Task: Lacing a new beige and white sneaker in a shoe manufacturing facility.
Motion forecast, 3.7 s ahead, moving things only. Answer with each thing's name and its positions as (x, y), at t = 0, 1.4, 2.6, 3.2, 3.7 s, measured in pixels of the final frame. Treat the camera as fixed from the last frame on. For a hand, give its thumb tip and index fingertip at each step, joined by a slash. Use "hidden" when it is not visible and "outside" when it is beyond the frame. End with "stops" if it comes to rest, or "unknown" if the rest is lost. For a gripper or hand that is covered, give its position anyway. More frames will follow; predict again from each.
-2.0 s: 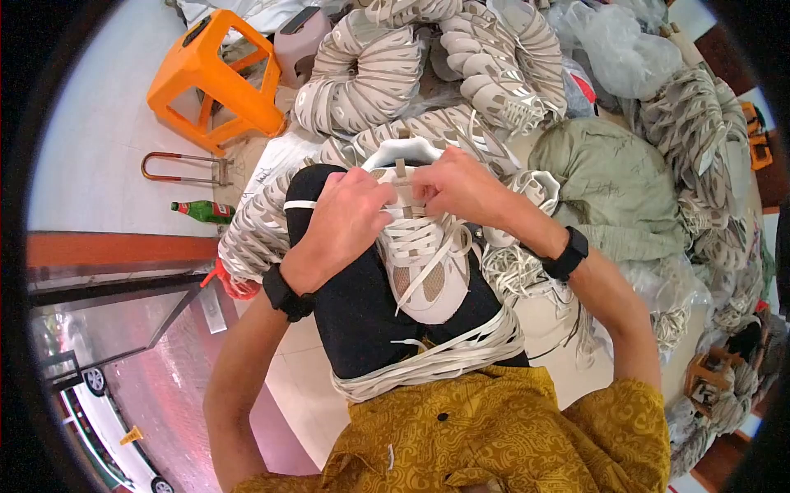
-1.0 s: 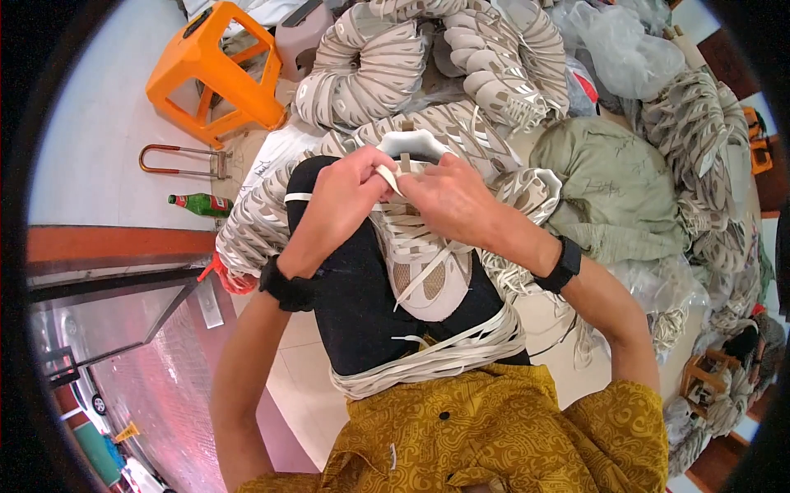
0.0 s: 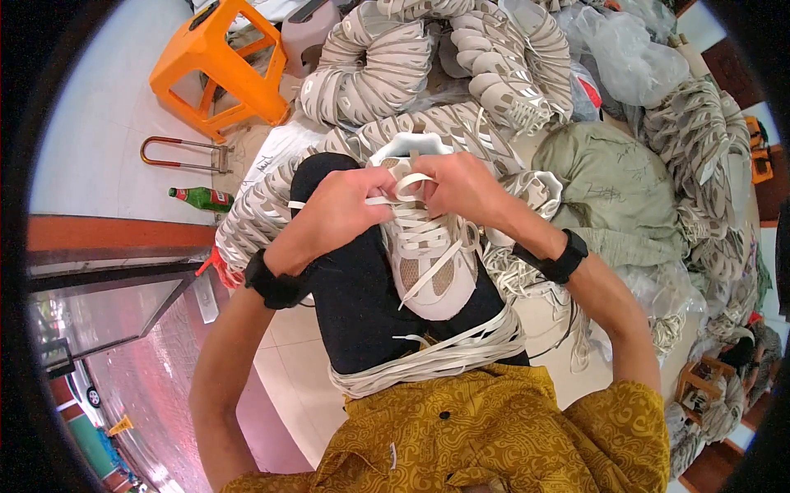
left hand: (388, 211)/(394, 196) (357, 189)/(346, 211) (238, 221)/(234, 222) (158, 204)/(166, 195) (144, 270)/(150, 267)
right hand: (431, 197)/(421, 181) (439, 195)/(425, 185) (650, 196)/(649, 192) (652, 204)/(650, 204) (651, 210)/(648, 204)

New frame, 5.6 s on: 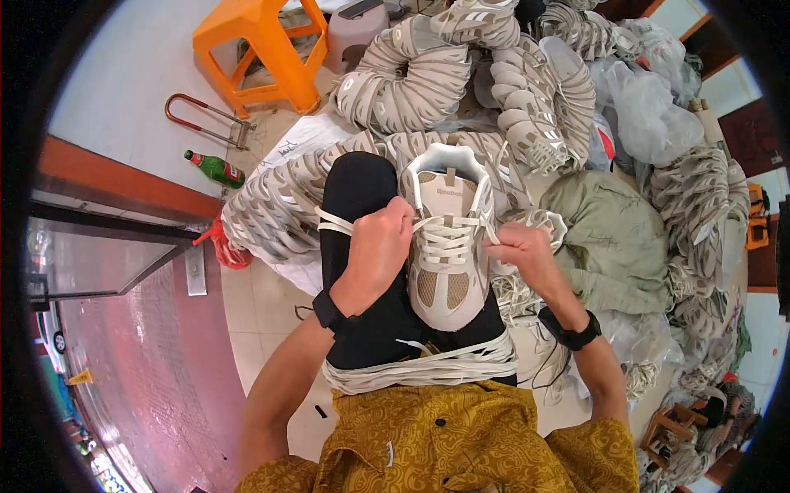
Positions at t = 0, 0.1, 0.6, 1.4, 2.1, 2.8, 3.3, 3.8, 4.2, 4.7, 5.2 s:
left hand: (405, 214)/(405, 215) (406, 210)/(405, 212) (414, 218)/(414, 212) (443, 213)/(438, 210) (448, 213)/(445, 211) (245, 141)/(261, 122) (169, 169)/(174, 160) (247, 143)/(254, 138) (260, 149)/(267, 144) (208, 170)/(212, 162) (183, 192)/(175, 185)
right hand: (493, 247)/(492, 244) (491, 249)/(489, 245) (491, 244)/(486, 240) (473, 226)/(476, 223) (474, 222)/(476, 200) (596, 153)/(589, 154) (675, 179)/(667, 176) (510, 219)/(497, 206) (473, 225)/(463, 217) (480, 220)/(485, 219) (622, 189)/(610, 181)

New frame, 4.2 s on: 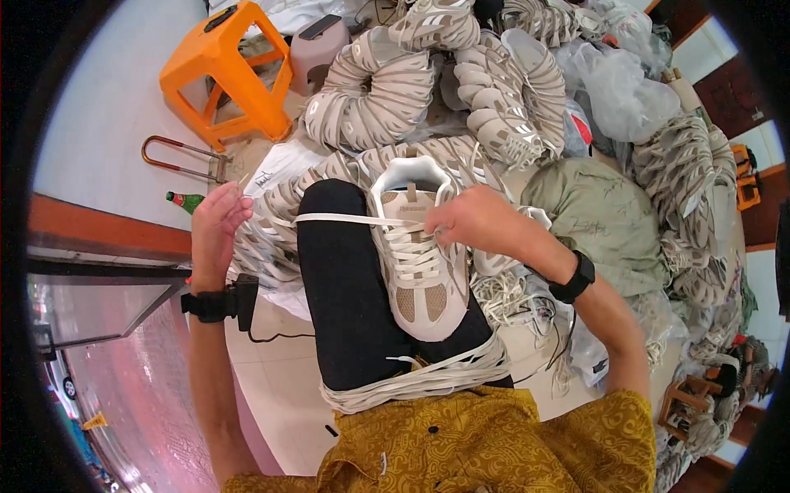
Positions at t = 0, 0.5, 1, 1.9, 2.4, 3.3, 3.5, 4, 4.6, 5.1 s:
left hand: (231, 190)/(237, 183) (188, 213)/(191, 204) (169, 234)/(161, 228) (345, 257)/(341, 242) (231, 238)/(240, 228) (190, 191)/(198, 188) (303, 188)/(311, 186) (370, 227)/(368, 226) (378, 236)/(380, 232) (376, 225)/(368, 227)
right hand: (444, 237)/(434, 231) (451, 231)/(455, 230) (597, 177)/(583, 170) (610, 170)/(603, 158) (669, 178)/(665, 168) (638, 178)/(637, 160) (560, 188)/(556, 162) (453, 234)/(446, 230) (462, 225)/(462, 226) (443, 223)/(452, 221)

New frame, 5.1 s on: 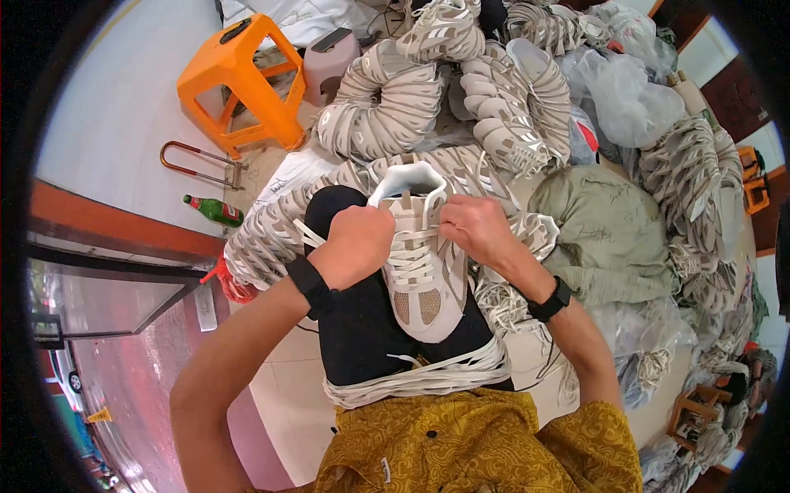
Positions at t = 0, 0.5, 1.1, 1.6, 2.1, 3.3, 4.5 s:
flat white shoelace: (411, 253) (413, 261) (414, 264) (397, 242) (410, 235) (402, 238) (403, 255)
left hand: (380, 228)/(372, 230) (409, 224)/(404, 228) (424, 220)/(423, 222) (371, 230)/(376, 238) (221, 178)/(231, 164) (265, 183)/(278, 181) (369, 211)/(370, 211)
right hand: (443, 226)/(451, 225) (440, 224)/(448, 225) (447, 221)/(444, 207) (412, 257)/(403, 239) (578, 152)/(566, 149) (427, 270)/(427, 263) (409, 244)/(406, 239)

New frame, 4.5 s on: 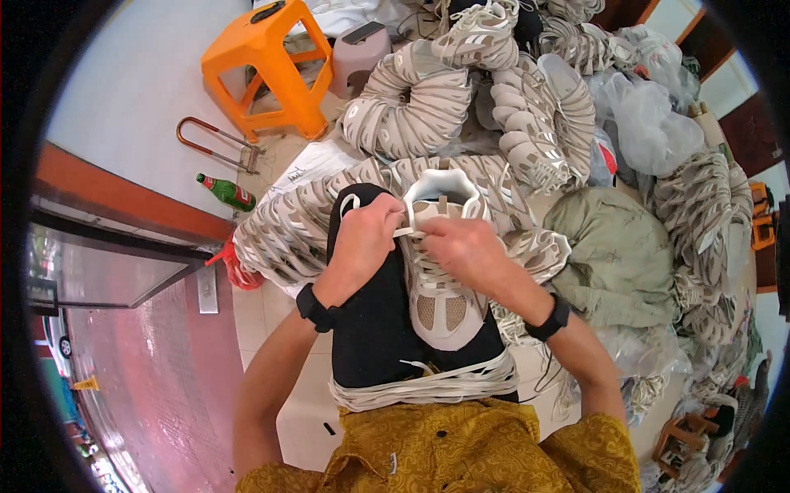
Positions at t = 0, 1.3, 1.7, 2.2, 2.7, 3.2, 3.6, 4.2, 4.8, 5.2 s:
beige and white sneaker: (444, 265) (444, 262) (445, 261) (448, 263) (449, 263) (453, 252) (448, 253) (443, 257) (427, 209) (408, 154)
flat white shoelace: (430, 261) (432, 258) (428, 259) (425, 265) (425, 264) (427, 244) (397, 216) (403, 261) (380, 210) (393, 185)
beige and white sneaker: (538, 255) (538, 255) (538, 255) (538, 255) (538, 255) (538, 255) (538, 255) (538, 255) (562, 243) (571, 205)
left hand: (400, 213)/(400, 213) (402, 228)/(398, 223) (402, 226)/(402, 224) (446, 211)/(440, 213) (450, 223)/(449, 224) (379, 135)/(376, 136) (364, 85)/(362, 87) (427, 196)/(423, 190) (424, 157)/(418, 155) (438, 117)/(434, 118)
right hand: (437, 251)/(434, 245) (481, 234)/(483, 230) (474, 235)/(479, 237) (471, 230)/(481, 230) (469, 235)/(470, 236) (505, 211)/(493, 175) (417, 240)/(414, 232) (533, 290)/(539, 278) (579, 244)/(581, 241) (601, 198)/(602, 172)

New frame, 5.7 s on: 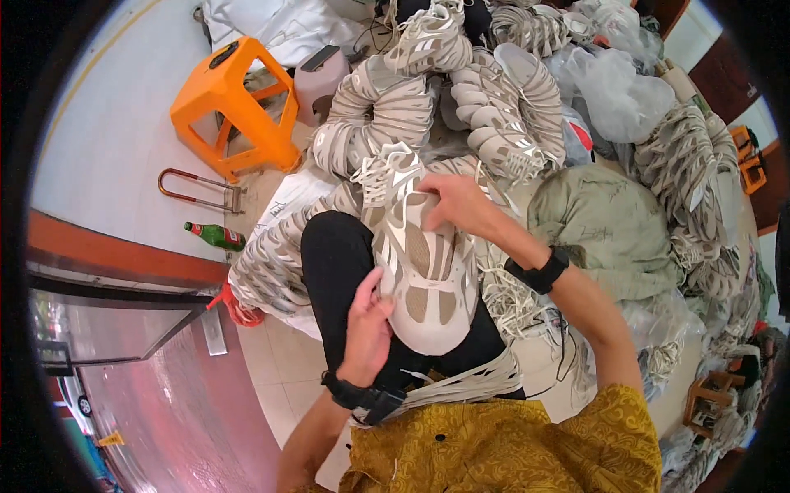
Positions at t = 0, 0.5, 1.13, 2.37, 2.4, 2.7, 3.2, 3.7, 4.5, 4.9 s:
flat white shoelace: hidden hidden hidden hidden hidden (437, 381) (454, 318) (392, 334) (419, 345) (425, 354)
left hand: (387, 298)/(381, 268) (363, 253)/(377, 227) (383, 236)/(393, 229) (380, 247)/(392, 237) (382, 248)/(393, 238) (416, 348)/(422, 338) (360, 366)/(368, 373) (383, 312)/(407, 343) (432, 339)/(448, 339) (425, 350)/(443, 359)
right hand: (428, 219)/(419, 189) (439, 233)/(431, 212) (412, 222)/(416, 221) (448, 349)/(444, 345) (449, 361)/(445, 358) (462, 372)/(465, 369) (578, 269)/(574, 261) (425, 330)/(411, 315) (425, 352)/(399, 320) (424, 364)/(413, 341)

